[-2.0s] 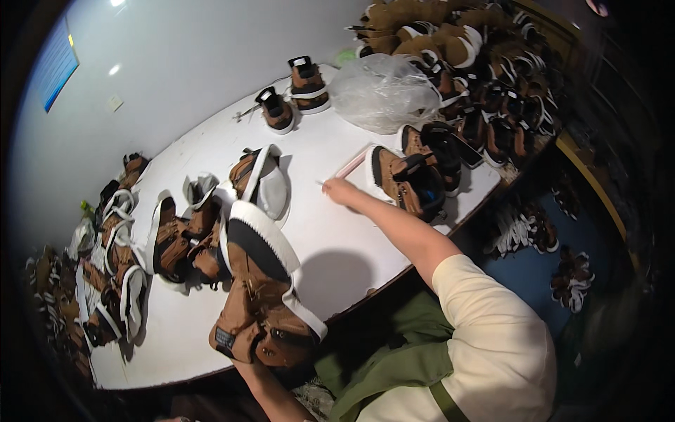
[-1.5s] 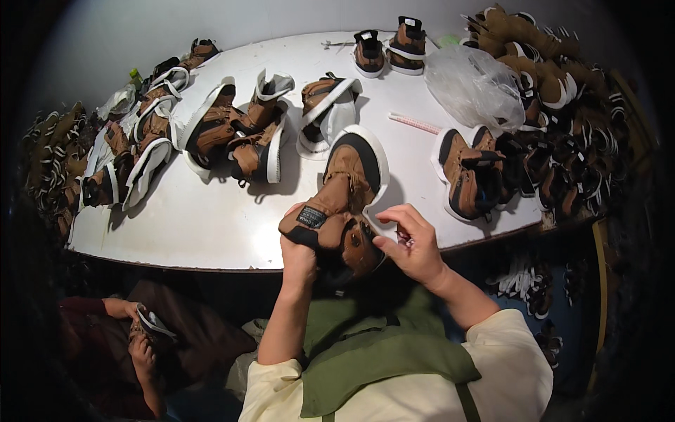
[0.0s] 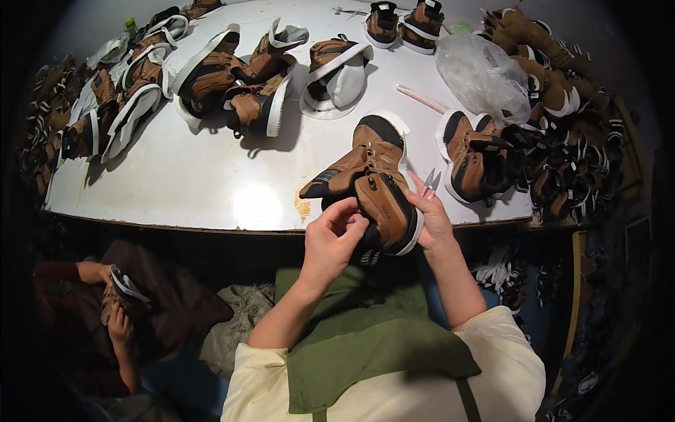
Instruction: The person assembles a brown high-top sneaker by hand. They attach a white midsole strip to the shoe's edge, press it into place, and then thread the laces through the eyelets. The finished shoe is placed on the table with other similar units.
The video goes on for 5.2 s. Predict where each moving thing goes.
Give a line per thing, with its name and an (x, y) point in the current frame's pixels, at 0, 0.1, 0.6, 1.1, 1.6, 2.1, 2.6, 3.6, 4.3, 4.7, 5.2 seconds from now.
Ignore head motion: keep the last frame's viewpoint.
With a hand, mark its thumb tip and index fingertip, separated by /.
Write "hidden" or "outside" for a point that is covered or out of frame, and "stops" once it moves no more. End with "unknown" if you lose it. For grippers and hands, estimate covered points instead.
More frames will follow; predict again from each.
brown high-top sneaker with white edge: (378, 188) (379, 186) (386, 173) (385, 173) (387, 173) (394, 176) (394, 175) (395, 176) (397, 187) (405, 172) (411, 170)
small metal thread snips: (429, 187) (431, 186) (444, 192) (440, 200) (436, 206) (443, 198) (447, 196) (458, 187) (455, 176) (461, 174) (466, 189)
left hand: (364, 219)/(359, 202) (367, 219)/(360, 206) (354, 218)/(353, 208) (360, 213)/(357, 191) (352, 190)/(354, 181) (357, 195)/(363, 183) (354, 196)/(358, 183) (355, 187)/(362, 177) (358, 182)/(374, 181) (375, 222)/(376, 198) (380, 237)/(381, 212)
right hand: (406, 191)/(403, 169) (405, 194)/(403, 169) (409, 201)/(422, 164) (405, 209)/(417, 168) (405, 219)/(409, 178) (411, 191)/(415, 189) (430, 188)/(425, 199) (440, 184)/(434, 183) (433, 171)/(424, 167) (441, 170)/(441, 175) (453, 181)/(449, 181)

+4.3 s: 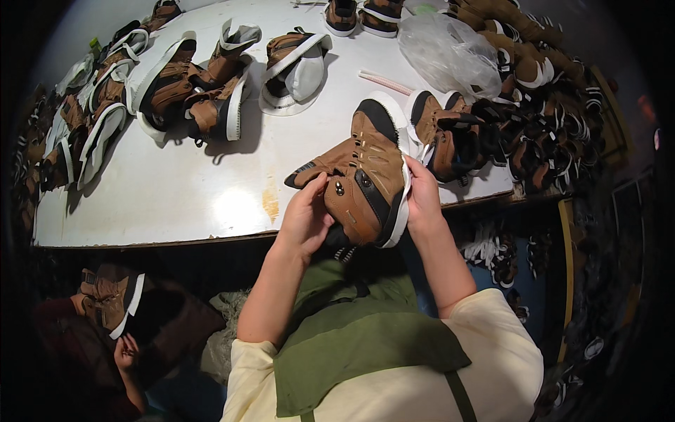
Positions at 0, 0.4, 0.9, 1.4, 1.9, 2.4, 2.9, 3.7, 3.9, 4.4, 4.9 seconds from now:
brown high-top sneaker with white edge: (365, 176) (371, 160) (377, 157) (372, 161) (368, 169) (371, 184) (357, 187) stops
small metal thread snips: (425, 158) (430, 155) (437, 170) (435, 166) (431, 167) (434, 163) (408, 162) (407, 161) (405, 162) (402, 167) (410, 165)
left hand: (322, 176)/(339, 172) (343, 215)/(342, 190) (352, 230)/(350, 204) (348, 229)/(347, 203) (347, 231)/(347, 205) (323, 212)/(312, 202) (382, 174)/(364, 168) (360, 157)/(350, 160) (371, 170)/(356, 171) (362, 165)/(356, 167) (362, 166)/(364, 154)
right hand: (402, 155)/(392, 152) (409, 153)/(409, 158) (422, 163)/(419, 164) (418, 165)/(409, 160) (418, 162)/(407, 169) (418, 160)/(410, 164) (388, 161)/(384, 163) (386, 162)/(383, 166) (385, 164)/(380, 168) (384, 168)/(383, 167) (403, 173)/(405, 152)

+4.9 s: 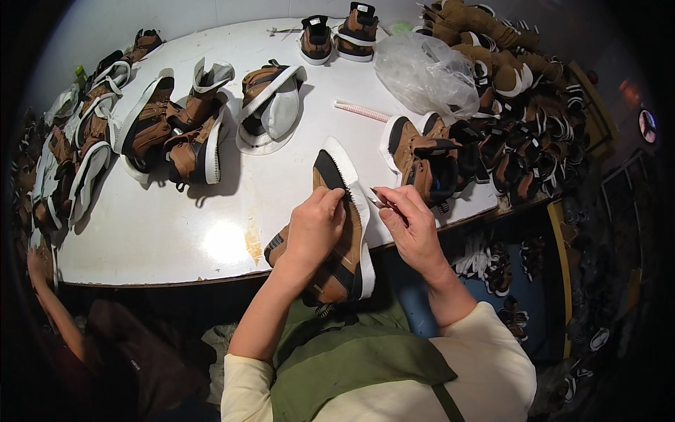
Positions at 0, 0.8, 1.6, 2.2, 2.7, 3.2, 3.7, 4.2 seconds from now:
brown high-top sneaker with white edge: (337, 228) (336, 231) (336, 231) (328, 222) (326, 218) (335, 228) (361, 210) (369, 228)
small metal thread snips: (385, 204) (362, 203) (352, 201) (402, 182) (363, 181) (372, 183) (417, 178) hidden
left hand: (339, 205)/(340, 193) (337, 205)/(336, 205) (336, 203)/(334, 208) (388, 301)/(383, 298) (346, 251)/(337, 243) (331, 204)/(328, 199) (397, 327)/(380, 316) (317, 175)/(328, 171)
right hand: (378, 213)/(379, 190) (371, 216)/(368, 193) (359, 213)/(358, 191) (374, 187)/(382, 174) (351, 188)/(356, 199) (357, 188)/(351, 192) (404, 183)/(394, 180) (402, 189)/(385, 183)

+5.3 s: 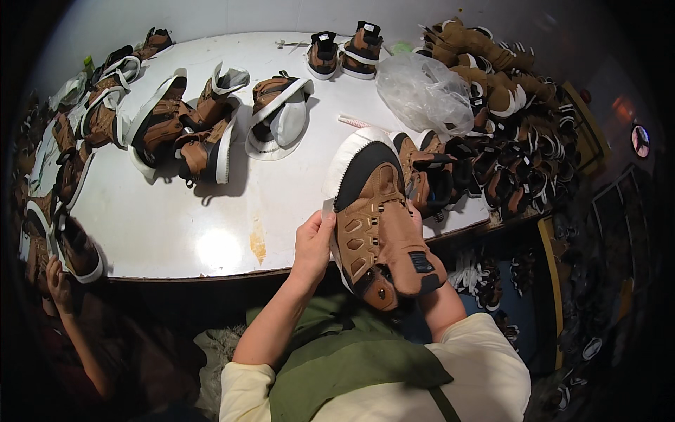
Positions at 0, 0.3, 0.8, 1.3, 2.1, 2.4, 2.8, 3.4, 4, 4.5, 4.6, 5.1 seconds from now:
brown high-top sneaker with white edge: (377, 219) (378, 228) (377, 229) (347, 219) (338, 220) (343, 217) (336, 213) (335, 217) (332, 217) (326, 223) stops
small metal thread snips: hidden hidden hidden (420, 203) (395, 232) (399, 224) (386, 236) (391, 218) (373, 197) (295, 186) stops
left hand: (335, 216)/(343, 212) (330, 215)/(349, 213) (328, 220)/(346, 217) (297, 205)/(311, 199) (325, 249)/(316, 256) (308, 251)/(314, 253) (321, 246)/(314, 253) (317, 255)/(320, 244) (297, 215)/(288, 198) (287, 201)/(289, 203) (286, 202)/(287, 204) (293, 195)/(294, 196)
right hand: (404, 194)/(380, 192) (400, 197)/(380, 195) (392, 202)/(379, 202) (429, 189)/(416, 190) (370, 236)/(374, 227) (372, 228)/(377, 219) (359, 238)/(367, 225) (368, 223)/(371, 215) (363, 215)/(363, 192) (298, 188)/(306, 187) stops

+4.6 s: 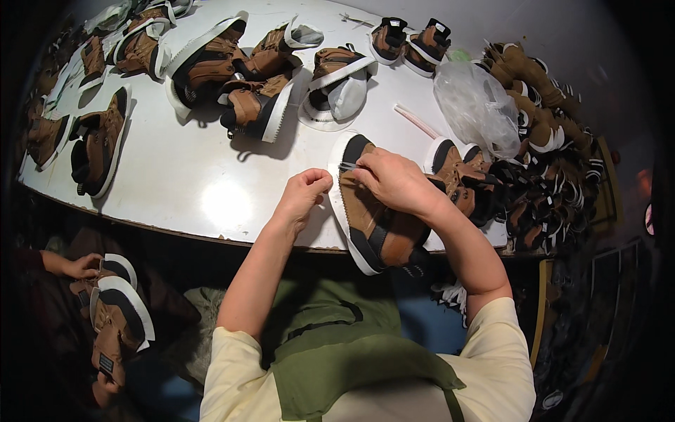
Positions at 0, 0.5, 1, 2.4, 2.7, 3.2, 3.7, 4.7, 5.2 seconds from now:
brown high-top sneaker with white edge: (373, 211) (375, 211) (376, 212) (378, 212) (377, 213) (377, 213) (379, 213) (401, 209) (404, 208)
small metal thread snips: (351, 167) (352, 167) (355, 173) (352, 174) (351, 174) (350, 175) (352, 176) (446, 229) (457, 248)
left hand: (332, 178)/(332, 181) (341, 173)/(340, 174) (339, 173)/(337, 177) (336, 171)/(332, 177) (336, 170)/(333, 178) (337, 171)/(334, 175) (336, 168)/(334, 170) (378, 224)/(383, 224) (375, 243)/(383, 232)
right hand: (358, 172)/(363, 170) (356, 173)/(362, 172) (359, 179)/(367, 176) (354, 182)/(367, 176) (352, 184)/(365, 176) (353, 181)/(360, 177) (354, 181)/(363, 176) (439, 228)/(438, 220) (445, 246)/(440, 233)

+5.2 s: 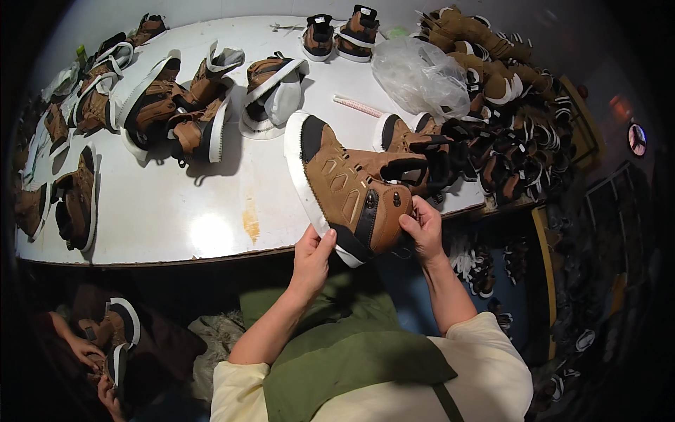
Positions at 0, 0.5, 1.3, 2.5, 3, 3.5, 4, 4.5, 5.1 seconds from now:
brown high-top sneaker with white edge: (350, 190) (336, 193) (330, 190) (341, 143) (342, 144) (344, 142) (335, 142) (337, 140) (327, 150)
small metal thread snips: (415, 215) (405, 232) (396, 235) (388, 125) (378, 115) (386, 105) (359, 106) (343, 93) (330, 105)
left hand: (331, 230)/(338, 218) (335, 222)/(325, 197) (325, 207)/(318, 193) (285, 174)/(281, 168) (331, 195)/(298, 163) (341, 202)/(316, 171) (323, 194)/(318, 192) (362, 283)/(356, 278) (323, 186)/(315, 180)
right hand: (400, 216)/(394, 205) (382, 234)/(385, 223) (377, 237)/(374, 224) (367, 127)/(381, 140) (361, 118)/(368, 133) (368, 105)/(372, 124) (337, 109)/(356, 124) (327, 101)/(351, 117) (316, 111)/(333, 117)

